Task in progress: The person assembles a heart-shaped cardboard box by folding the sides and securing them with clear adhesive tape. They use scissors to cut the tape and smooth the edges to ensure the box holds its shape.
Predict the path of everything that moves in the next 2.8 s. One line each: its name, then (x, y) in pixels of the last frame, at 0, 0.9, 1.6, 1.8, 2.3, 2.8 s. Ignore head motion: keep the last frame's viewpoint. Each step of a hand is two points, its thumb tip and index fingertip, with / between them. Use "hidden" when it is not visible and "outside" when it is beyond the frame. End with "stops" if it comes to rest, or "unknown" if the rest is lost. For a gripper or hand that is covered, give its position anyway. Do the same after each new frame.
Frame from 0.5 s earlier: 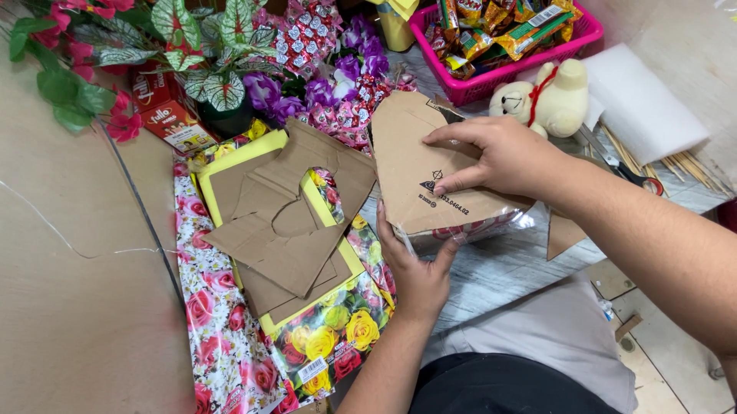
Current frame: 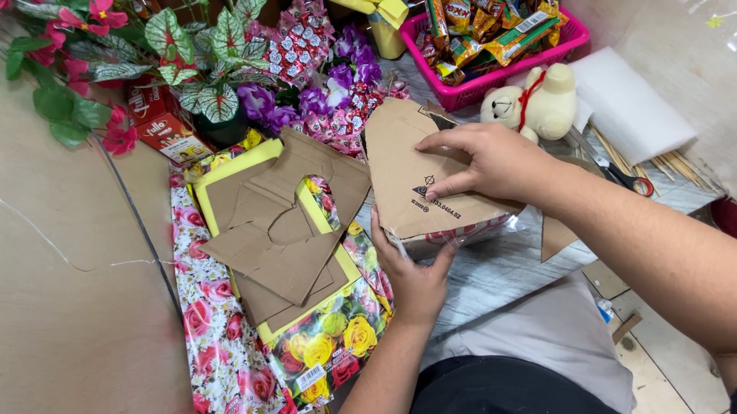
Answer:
left hand: (462, 240)/(371, 211) (461, 242)/(371, 216) (450, 242)/(372, 217) (450, 241)/(372, 214) (449, 242)/(372, 215) (443, 244)/(369, 217)

